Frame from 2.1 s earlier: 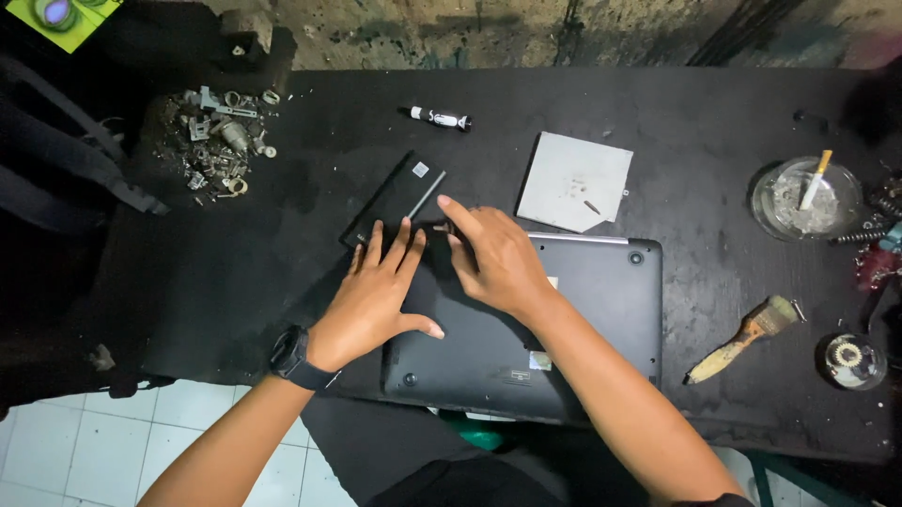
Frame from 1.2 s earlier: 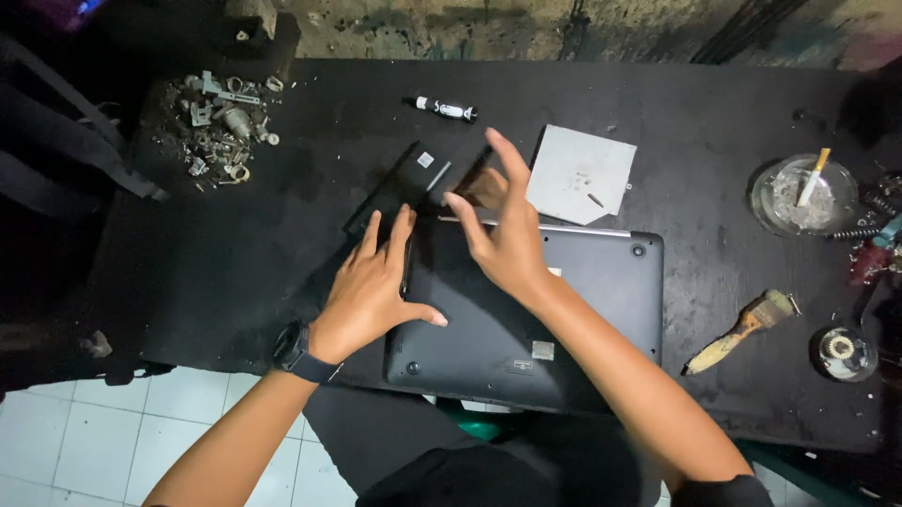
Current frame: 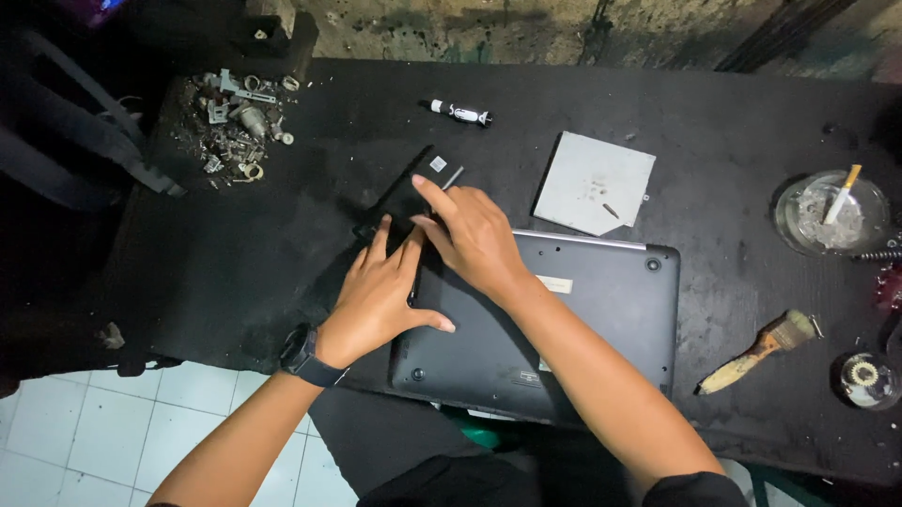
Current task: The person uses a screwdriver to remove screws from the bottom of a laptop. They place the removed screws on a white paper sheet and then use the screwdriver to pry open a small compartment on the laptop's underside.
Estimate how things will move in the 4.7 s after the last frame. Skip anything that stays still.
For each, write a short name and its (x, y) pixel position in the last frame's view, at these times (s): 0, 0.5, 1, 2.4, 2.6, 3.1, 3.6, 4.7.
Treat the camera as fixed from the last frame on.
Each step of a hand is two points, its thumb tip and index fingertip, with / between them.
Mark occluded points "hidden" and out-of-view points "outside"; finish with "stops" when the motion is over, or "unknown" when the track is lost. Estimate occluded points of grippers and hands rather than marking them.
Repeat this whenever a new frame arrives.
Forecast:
black precision screwdriver: (427, 211) (429, 213) (421, 219) (569, 316) (571, 331) (546, 353) (550, 359) (541, 349)
left hand: (448, 331)/(420, 239) (449, 329)/(421, 233) (447, 330)/(418, 236) (450, 332)/(452, 243) stops
right hand: (426, 216)/(416, 177) (429, 218)/(414, 177) (422, 219)/(403, 184) (540, 335)/(603, 284) (546, 343)/(601, 304) (533, 354)/(544, 337) (536, 352)/(546, 342) (540, 353)/(538, 343)

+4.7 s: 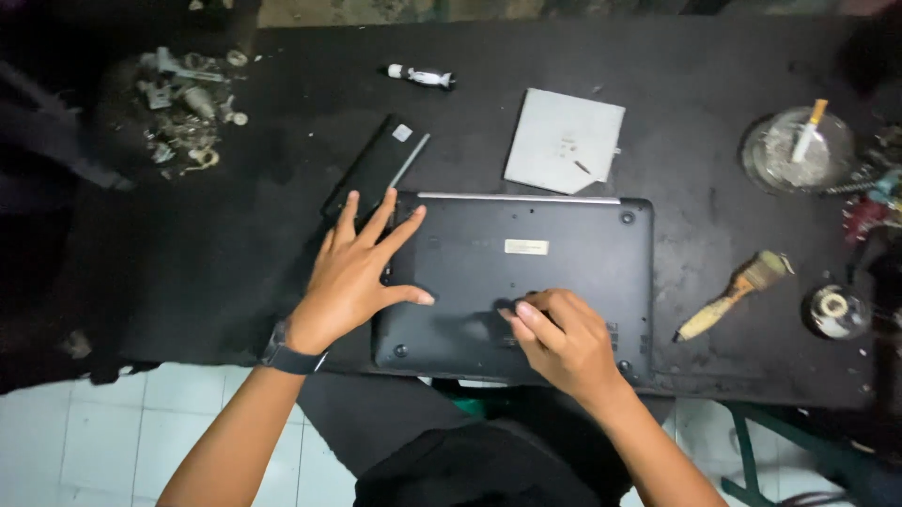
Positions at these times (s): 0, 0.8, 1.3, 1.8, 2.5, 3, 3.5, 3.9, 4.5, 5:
black precision screwdriver: (519, 311) (717, 328) (693, 315) (739, 392) (705, 397) (704, 391) (687, 394) (651, 389) (617, 387) (610, 384)
right hand: (519, 316)/(515, 305) (675, 319)/(772, 327) (659, 322)/(731, 308) (686, 384)/(802, 400) (660, 387)/(748, 414) (671, 387)/(751, 403) (647, 387)/(738, 413) (619, 391)/(699, 405) (591, 378)/(644, 399) (595, 385)/(631, 393)

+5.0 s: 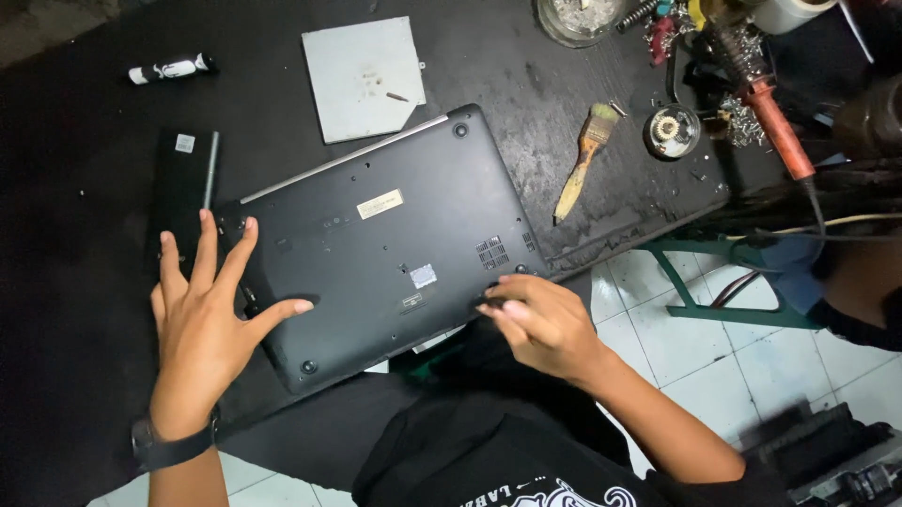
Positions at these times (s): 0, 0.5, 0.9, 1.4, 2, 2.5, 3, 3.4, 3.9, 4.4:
black precision screwdriver: (496, 303) (399, 340) (397, 354) (380, 349) (277, 386) (271, 409) (243, 280) (237, 321) (223, 248) (172, 200)
left hand: (305, 307)/(251, 222) (303, 305)/(247, 223) (302, 304)/(247, 222) (304, 307)/(245, 224) (304, 307)/(244, 225) (279, 352)/(248, 231) (280, 357)/(216, 226) (265, 318)/(204, 223) (282, 352)/(238, 250) (279, 351)/(235, 251)
right hand: (492, 308)/(507, 305) (402, 341)/(403, 337) (398, 356)/(405, 326) (394, 345)/(361, 358) (293, 387)/(268, 378) (282, 404)/(234, 440) (255, 300)/(232, 245) (243, 330)/(192, 333) (223, 260)/(189, 208) (191, 217)/(132, 161)

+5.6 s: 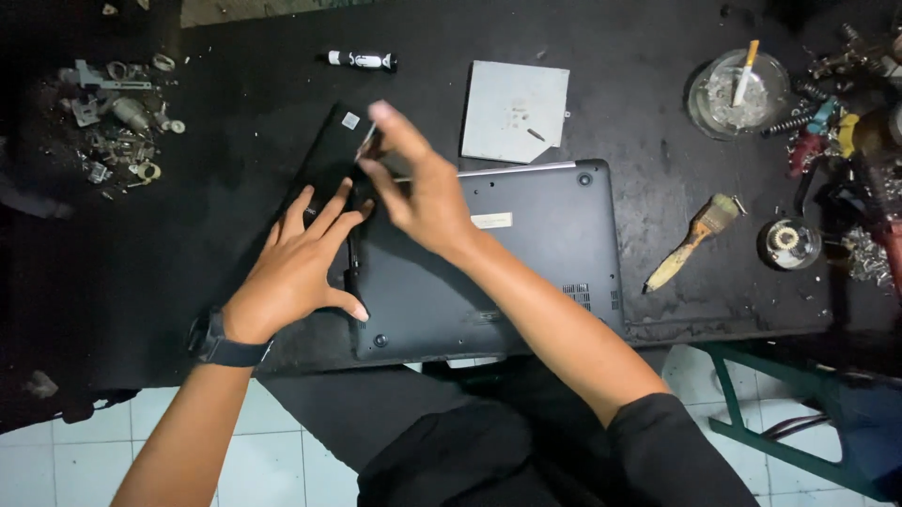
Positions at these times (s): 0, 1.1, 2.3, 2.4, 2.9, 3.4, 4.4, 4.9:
black precision screwdriver: (368, 142) (560, 283) (560, 295) (561, 296) (558, 300) (588, 307) (585, 151) (584, 151)
small dark screwdriver bit: (536, 135) (536, 135) (536, 135) (536, 135) (536, 135) (536, 135) (517, 141) (507, 145)
small silver screwdriver bit: hidden (556, 222) (571, 237) (570, 237) (571, 186) hidden hidden hidden
left hand: (358, 322)/(360, 220) (406, 247)/(367, 230) (567, 234)/(567, 237) (565, 229)/(563, 242) (545, 186)/(549, 196) (665, 185)/(675, 159) (481, 119)/(490, 116) (498, 134)/(496, 137)
right hand: (367, 165)/(379, 100) (549, 272)/(535, 253) (529, 291)/(532, 280) (527, 293)/(529, 280) (532, 295)/(531, 278) (572, 302)/(562, 280) (580, 132)/(562, 121) (580, 133)/(557, 145)

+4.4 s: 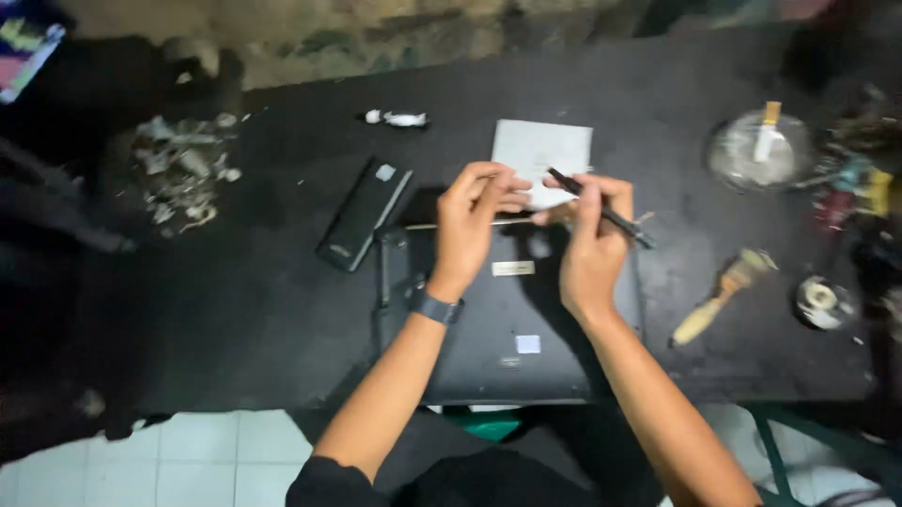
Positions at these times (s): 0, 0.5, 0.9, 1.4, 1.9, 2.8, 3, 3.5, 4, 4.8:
black precision screwdriver: (602, 208) (601, 208) (599, 209) (608, 216) (609, 165) (633, 172) (630, 265) (785, 253) (765, 264) (692, 270)
silver laptop optical drive: (543, 159) (543, 159) (543, 159) (543, 159) (540, 167) (550, 165) (572, 248) (584, 286) (578, 304) (571, 304)
small dark screwdriver bit: (540, 194) (527, 196) (529, 196) (538, 210) hidden hidden hidden hidden (651, 285) (622, 279)
left hand: (503, 176)/(512, 174) (519, 190)/(517, 192) (521, 192)/(523, 197) (537, 202)/(530, 199) (536, 215)/(512, 176) (542, 206)/(468, 138) (570, 256)/(546, 218) (594, 286)/(595, 263) (608, 315)/(610, 288) (605, 315)/(593, 300)
right hand: (597, 192)/(579, 180) (598, 191)/(575, 201) (591, 195)/(573, 204) (605, 192)/(574, 208) (595, 180)/(625, 170) (603, 175)/(633, 127) (620, 255)/(620, 209) (759, 274)/(779, 221) (707, 272)/(882, 226) (640, 273)/(750, 263)

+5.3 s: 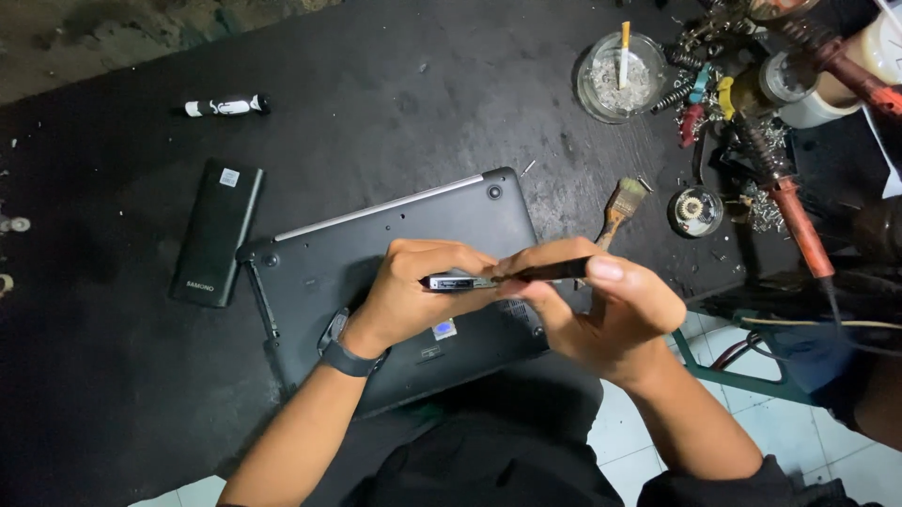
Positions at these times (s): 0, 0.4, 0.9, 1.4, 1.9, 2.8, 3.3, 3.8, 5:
black precision screwdriver: (551, 270) (556, 268) (545, 262) (546, 265) (619, 133) hidden hidden (466, 103) (518, 107)
silver laptop optical drive: (476, 283) (476, 283) (479, 283) (481, 281) (486, 285) (486, 288) (485, 287) (486, 285) (470, 258)
small dark screwdriver bit: hidden hidden hidden hidden hidden hidden hidden (439, 85) (498, 72)
left hand: (507, 296)/(495, 280) (509, 298)/(501, 278) (506, 295)/(502, 272) (502, 291)/(499, 268) (510, 294)/(497, 288) (507, 297)/(497, 287) (507, 297)/(496, 287) (506, 298)/(496, 285) (463, 233)/(457, 207)
right hand: (517, 288)/(596, 284) (520, 288)/(614, 273) (516, 284)/(591, 259) (527, 285)/(599, 264) (554, 141)/(665, 69) (474, 166)/(417, 125) (482, 169)/(426, 112) (496, 142)/(473, 109) (508, 120)/(513, 77)

